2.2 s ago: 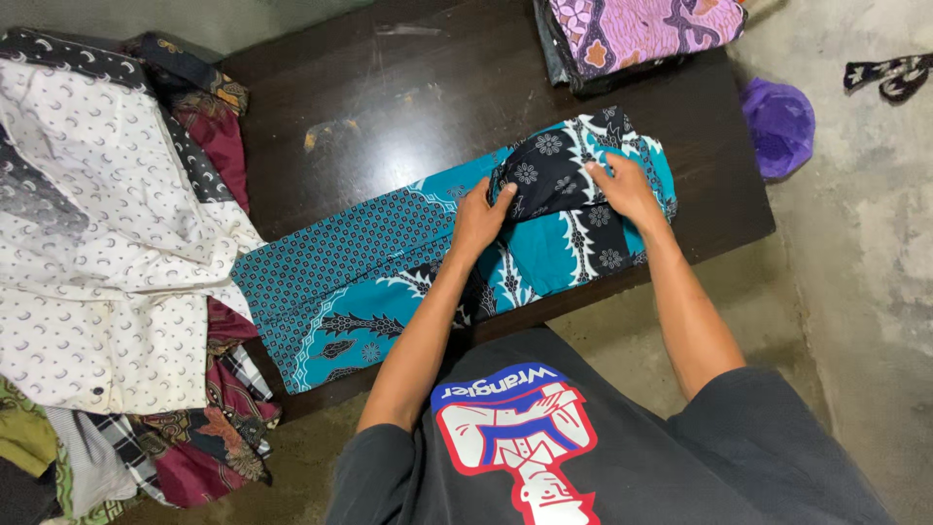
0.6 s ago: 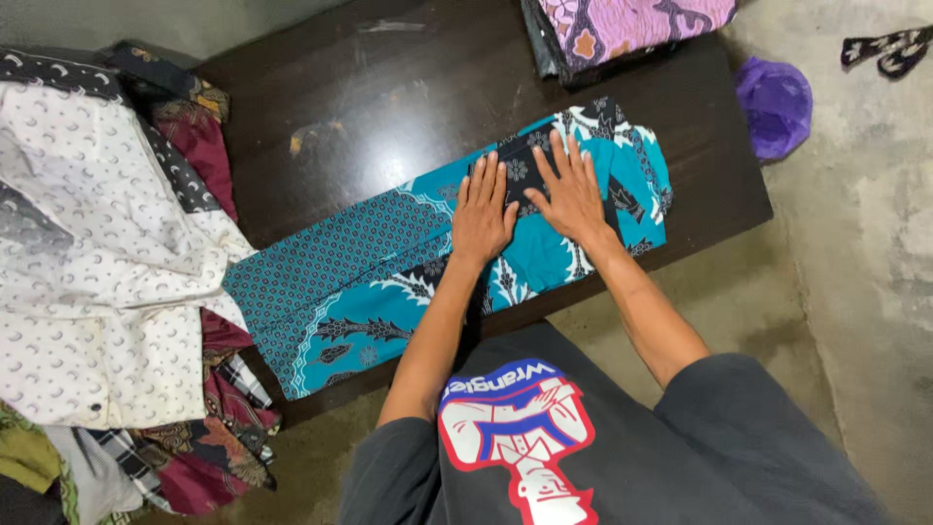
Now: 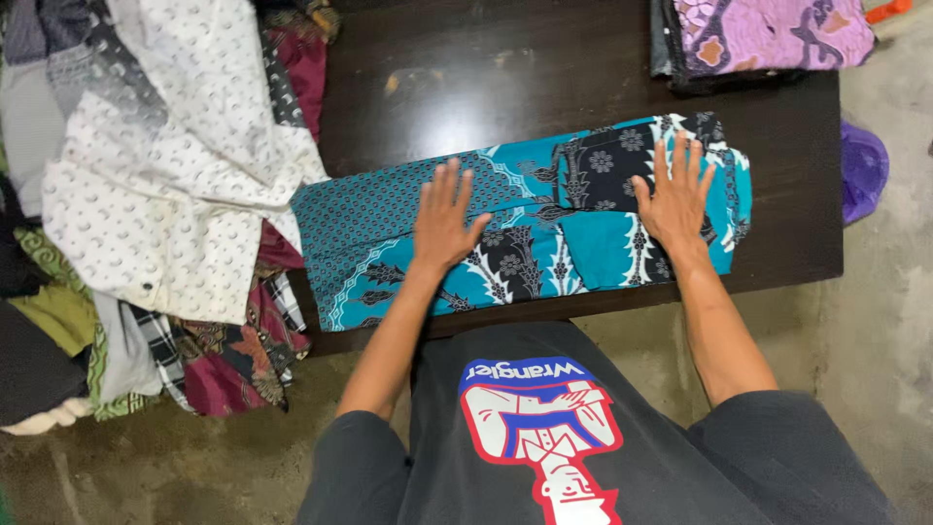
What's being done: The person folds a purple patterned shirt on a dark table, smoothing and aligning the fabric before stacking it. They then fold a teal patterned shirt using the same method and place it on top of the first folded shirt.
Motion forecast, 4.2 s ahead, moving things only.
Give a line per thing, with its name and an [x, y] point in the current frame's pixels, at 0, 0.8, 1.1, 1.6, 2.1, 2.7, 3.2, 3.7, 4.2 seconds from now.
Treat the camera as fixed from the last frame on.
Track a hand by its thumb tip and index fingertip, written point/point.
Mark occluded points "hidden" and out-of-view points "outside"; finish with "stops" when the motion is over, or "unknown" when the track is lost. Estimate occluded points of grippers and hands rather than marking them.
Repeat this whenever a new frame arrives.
teal and black patterned shirt: [522, 226] [522, 226] [522, 226] [507, 220] [565, 204] [572, 211] [569, 215] [565, 209] [512, 153]
left hand: [487, 215]/[465, 169] [334, 247]/[292, 229] [343, 279]/[297, 266] [328, 290]/[314, 291] [445, 267]/[432, 253] [552, 250]/[543, 233] [574, 249]/[558, 232] [481, 210]/[467, 162] [470, 264]/[425, 235]
right hand: [634, 181]/[661, 143] [458, 211]/[463, 169] [357, 210]/[337, 183] [336, 197]/[326, 185] [422, 162]/[416, 155] [535, 172]/[540, 161] [546, 168]/[569, 141] [510, 204]/[538, 166] [473, 198]/[462, 155]

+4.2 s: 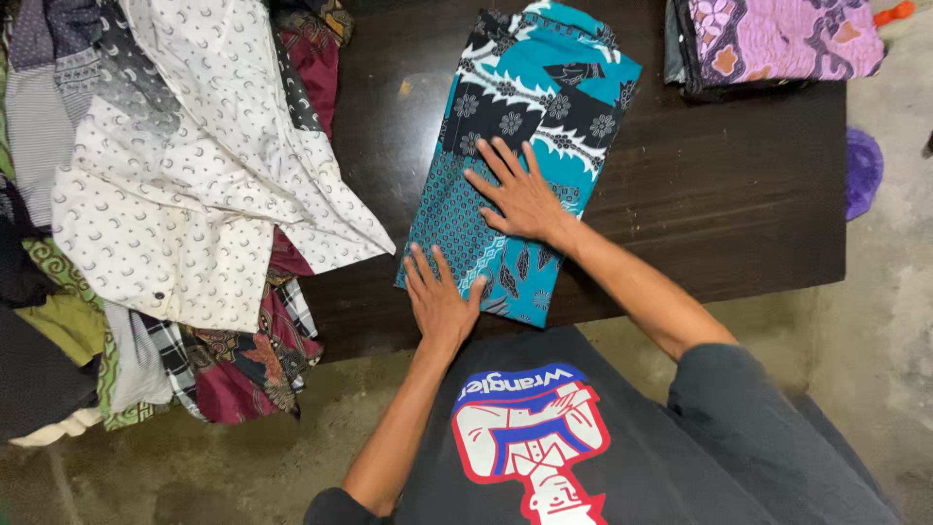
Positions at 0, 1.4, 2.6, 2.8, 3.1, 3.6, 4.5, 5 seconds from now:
teal and black patterned shirt: [518, 163] [504, 164] [521, 203] [522, 186] [524, 181] [523, 182] [513, 183] [513, 183]
left hand: [477, 276]/[431, 247] [509, 288]/[489, 238] [440, 247]/[437, 242] [438, 154]/[435, 152] [450, 129]/[437, 127] [447, 134]/[435, 130] [508, 218]/[487, 174] [505, 178]/[482, 138]
right hand: [480, 210]/[469, 167] [523, 279]/[536, 235] [606, 227]/[606, 218] [596, 138]/[602, 133] [582, 119]/[590, 116] [573, 118]/[583, 112] [506, 214]/[520, 169] [512, 173]/[527, 129]

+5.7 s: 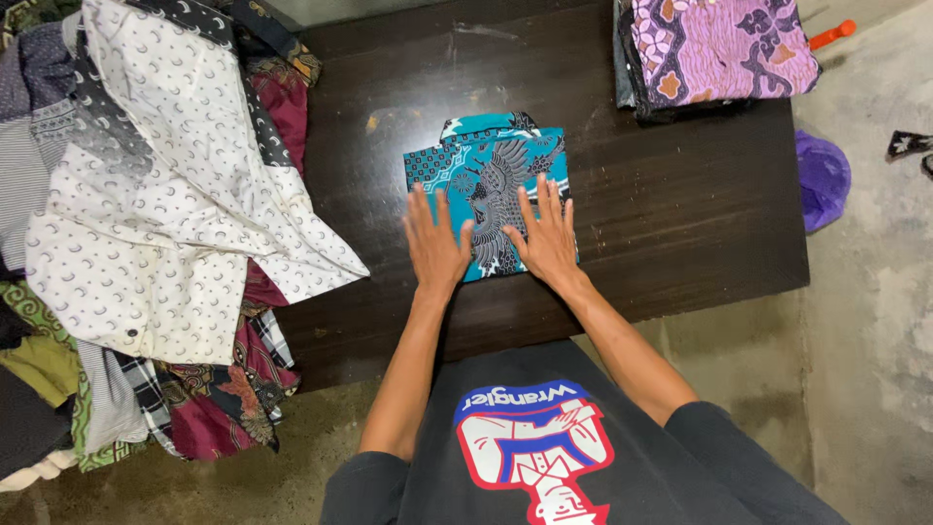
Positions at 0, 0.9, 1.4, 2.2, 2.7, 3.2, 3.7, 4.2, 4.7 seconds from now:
teal and black patterned shirt: [488, 200] [495, 203] [427, 209] [459, 221] [465, 205] [488, 196] [643, 103] [771, 43] [781, 32]
left hand: [468, 222]/[433, 191] [452, 222]/[433, 210] [498, 209]/[467, 177] [432, 235]/[402, 205] [415, 225]/[383, 209] [435, 209]/[411, 199] [576, 121]/[551, 105] [719, 41]/[689, 13] [786, 71]/[754, 12]
right hand: [505, 228]/[521, 187] [488, 223]/[508, 185] [496, 225]/[481, 224] [475, 235]/[486, 199] [531, 204]/[555, 184] [560, 184]/[573, 175] [728, 91]/[743, 79] [850, 25]/[864, 15] [796, 56]/[829, 13]

